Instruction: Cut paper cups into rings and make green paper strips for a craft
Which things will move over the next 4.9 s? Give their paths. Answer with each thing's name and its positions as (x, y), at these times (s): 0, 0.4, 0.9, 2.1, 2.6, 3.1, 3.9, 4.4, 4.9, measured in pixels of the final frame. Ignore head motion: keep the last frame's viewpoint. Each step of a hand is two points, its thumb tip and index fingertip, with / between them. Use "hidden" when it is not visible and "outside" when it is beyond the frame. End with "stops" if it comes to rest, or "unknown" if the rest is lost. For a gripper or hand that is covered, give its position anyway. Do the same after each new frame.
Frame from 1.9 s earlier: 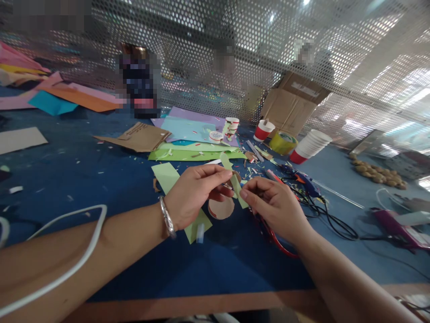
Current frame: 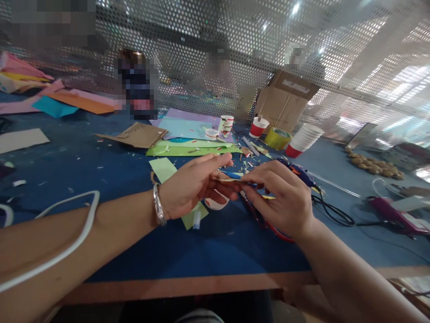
green paper strip with small cardboard piece: (233, 182) (233, 183) (225, 173) (226, 179) (231, 185) (233, 195) (238, 199) (243, 210) (225, 199)
red-handled scissors: (262, 218) (262, 218) (262, 218) (253, 191) (244, 184) (250, 190) (251, 183) (253, 184) (266, 204)
left hand: (233, 155)/(232, 166) (238, 174)/(231, 162) (227, 165)/(226, 159) (233, 174)/(226, 173) (239, 178)/(233, 177) (238, 177)/(234, 181) (252, 183)/(236, 192) (258, 192)/(240, 199) (239, 188)/(230, 190)
right hand: (247, 185)/(241, 182) (261, 174)/(254, 168) (269, 206)/(268, 209) (259, 202)/(259, 203) (244, 194)/(246, 197) (248, 181)/(245, 189) (247, 188)/(248, 195) (248, 187)/(250, 199) (261, 181)/(262, 197)

